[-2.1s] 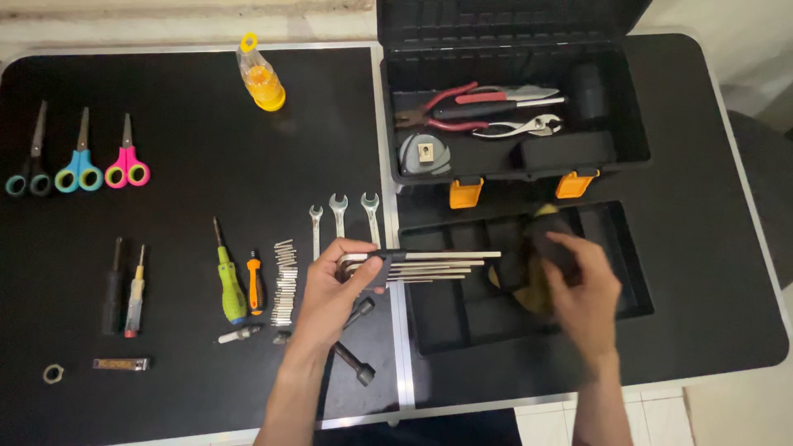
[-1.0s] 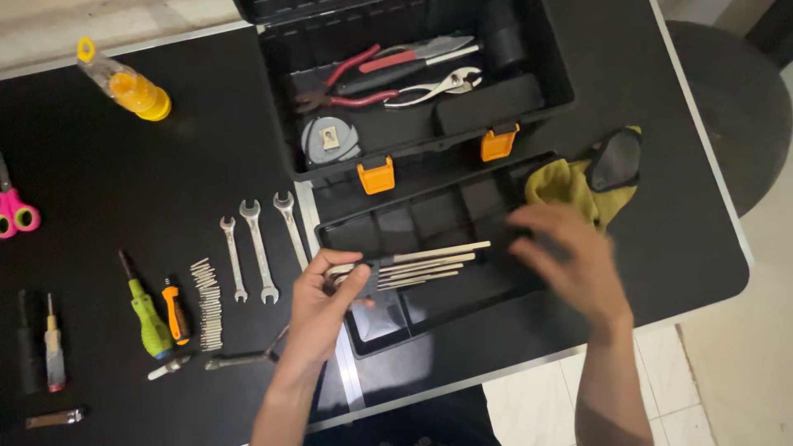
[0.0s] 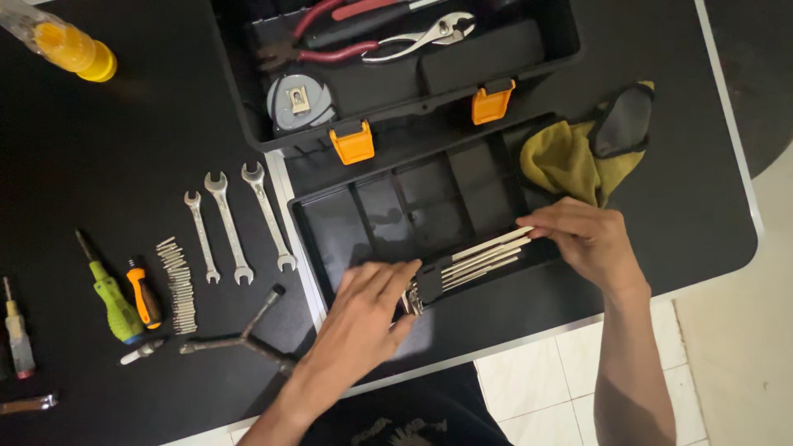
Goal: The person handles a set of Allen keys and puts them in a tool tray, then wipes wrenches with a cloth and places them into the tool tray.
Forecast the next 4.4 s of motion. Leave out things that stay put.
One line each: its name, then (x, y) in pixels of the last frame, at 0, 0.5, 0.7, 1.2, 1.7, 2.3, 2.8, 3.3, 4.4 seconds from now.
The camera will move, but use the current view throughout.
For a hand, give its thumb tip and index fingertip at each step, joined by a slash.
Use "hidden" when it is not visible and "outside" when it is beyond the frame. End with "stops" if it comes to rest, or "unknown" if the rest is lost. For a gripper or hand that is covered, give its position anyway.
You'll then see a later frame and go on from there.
olive and black cloth: (586, 151) (586, 151) (586, 151) (586, 151) (586, 151) (586, 151) (586, 151) (586, 151) (610, 194)
left hand: (409, 318)/(413, 261) (414, 318)/(413, 275) (412, 319)/(409, 293) (410, 314)/(404, 295) (410, 312)/(402, 283) (402, 305)/(397, 272) (408, 308)/(400, 277) (400, 311)/(402, 274) (355, 300)/(358, 261)
right hand: (539, 226)/(525, 213) (535, 233)/(526, 219) (525, 240)/(530, 222) (526, 239)/(534, 216) (509, 254)/(525, 208) (502, 253)/(515, 209) (426, 294)/(426, 274) (434, 297)/(430, 266) (619, 208)/(640, 218)

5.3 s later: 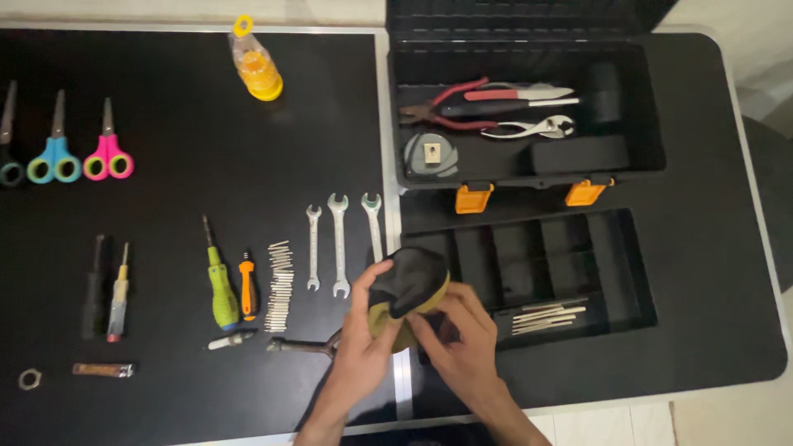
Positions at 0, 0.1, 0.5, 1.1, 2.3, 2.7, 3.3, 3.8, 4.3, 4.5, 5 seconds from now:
olive and black cloth: (406, 295) (409, 295) (435, 277) (393, 299) (376, 292) (336, 280) (333, 274) (350, 285) (394, 278) (421, 295) (449, 321)
left hand: (401, 309)/(388, 263) (398, 326)/(383, 259) (410, 333)/(415, 283) (344, 317)/(339, 309) (104, 347)/(97, 340) (36, 321)/(26, 311) (31, 307)/(18, 298) (144, 320)/(139, 310) (204, 310)/(195, 301) (261, 284)/(258, 280) (328, 263)/(312, 273)
right hand: (409, 317)/(418, 296) (409, 320)/(423, 293) (441, 293)/(440, 265) (417, 287)/(403, 279) (383, 264)/(373, 253) (348, 260)/(333, 249) (339, 268)/(335, 245) (353, 266)/(344, 249) (411, 268)/(392, 247) (440, 288)/(424, 265) (465, 305)/(451, 285)

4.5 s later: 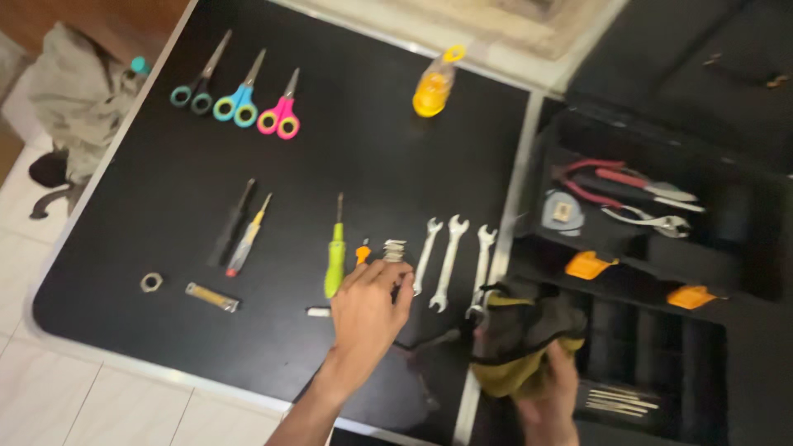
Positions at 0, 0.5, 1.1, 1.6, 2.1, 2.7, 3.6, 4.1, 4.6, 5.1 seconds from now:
olive and black cloth: (525, 338) (542, 372) (559, 381) (561, 343) (580, 328) (570, 333) (553, 344) (566, 330) (545, 336) (543, 342)
small silver open-end wrench: (425, 255) (425, 255) (438, 256) (508, 278) (570, 343) (549, 342) (564, 311) (542, 336) (527, 321) (501, 297)
left hand: (409, 279)/(408, 275) (453, 279)/(437, 283) (442, 264)/(434, 271) (512, 305)/(513, 301) (566, 381)/(564, 360) (550, 360)/(552, 345) (549, 335)/(561, 327) (546, 350)/(538, 341) (556, 318)/(549, 314) (502, 274)/(510, 273)
right hand: (553, 339)/(537, 311) (565, 362)/(552, 338) (584, 376)/(555, 349) (586, 340)/(572, 315) (591, 314)/(577, 318) (592, 319)/(585, 308) (577, 322)/(559, 310) (593, 315)/(580, 313) (533, 336)/(537, 343) (527, 352)/(533, 348)

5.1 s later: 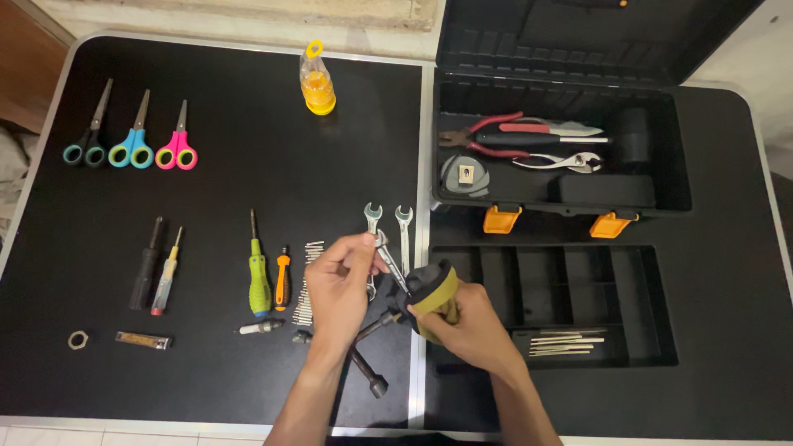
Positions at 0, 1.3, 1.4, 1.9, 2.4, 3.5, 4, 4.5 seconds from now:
olive and black cloth: (429, 297) (435, 304) (431, 312) (477, 301) (463, 300) (484, 303) (472, 295) (483, 289)
small silver open-end wrench: (393, 266) (418, 269) (410, 270) (390, 264) (413, 278) (408, 277) (405, 278) (450, 293)
left hand: (370, 243)/(380, 239) (408, 251)/(414, 248) (388, 239)/(398, 236) (347, 229)/(359, 227) (425, 273)/(431, 275) (408, 263)/(413, 266) (408, 268)/(421, 252) (449, 296)/(450, 285)
right hand: (414, 311)/(421, 306) (432, 299)/(432, 302) (427, 311)/(429, 313) (499, 279)/(477, 263) (457, 283)/(457, 283) (460, 306)/(466, 296) (472, 292)/(472, 276) (478, 273)/(481, 264)

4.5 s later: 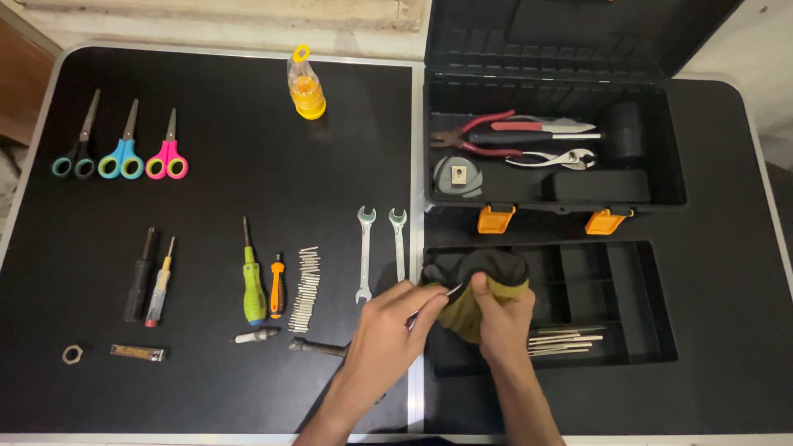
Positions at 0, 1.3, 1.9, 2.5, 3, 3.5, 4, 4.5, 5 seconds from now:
olive and black cloth: (478, 292) (483, 286) (463, 283) (460, 283) (482, 276) (455, 290) (462, 294) (458, 291) (462, 282)
small silver open-end wrench: (444, 297) (442, 295) (434, 287) (458, 262) (449, 273) (465, 258) (464, 254) (406, 276) (397, 269)
left hand: (443, 300)/(443, 289) (440, 301)/(442, 284) (430, 295)/(434, 272) (414, 292)/(416, 292) (412, 296)/(413, 300) (426, 295)/(423, 296) (430, 298)/(418, 306) (385, 252)/(394, 258) (375, 250)/(384, 252)
right hand: (474, 276)/(476, 267) (494, 262)/(493, 258) (450, 271)/(451, 263) (457, 261)/(455, 261) (496, 244)/(489, 240) (448, 271)/(440, 266) (455, 269)/(447, 279) (448, 317)/(455, 298) (479, 301)/(476, 284)

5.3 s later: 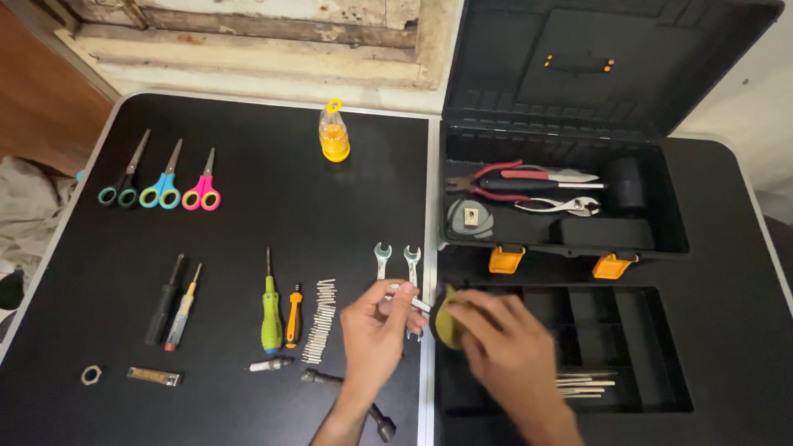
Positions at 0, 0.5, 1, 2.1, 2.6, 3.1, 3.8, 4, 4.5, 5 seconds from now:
olive and black cloth: (454, 317) (446, 323) (498, 302) (487, 300) (473, 361) (589, 375) (607, 380) (597, 387) (529, 371) (548, 386)
small silver open-end wrench: (414, 301) (416, 305) (420, 285) (431, 298) (442, 286) (471, 341) (481, 355) (478, 348) stops
black compartment tool tray: (561, 349) (561, 349) (561, 349) (561, 349) (561, 349) (561, 349) (561, 349) (561, 349) (556, 341) (554, 335)
left hand: (410, 288)/(416, 290) (420, 291)/(425, 293) (395, 279)/(401, 272) (431, 295)/(424, 278) (442, 289)/(436, 282) (476, 328)/(469, 307) (482, 346)/(475, 306) (477, 330)/(473, 311) (447, 333)/(436, 302) (440, 324)/(429, 298)
right hand: (470, 332)/(454, 302) (439, 334)/(439, 305) (476, 311)/(478, 286) (466, 303)/(466, 283) (463, 320)/(466, 308) (599, 332)/(586, 324) (623, 341)/(606, 331) (606, 347)/(591, 339) (506, 370)/(517, 337) (532, 358)/(539, 341)

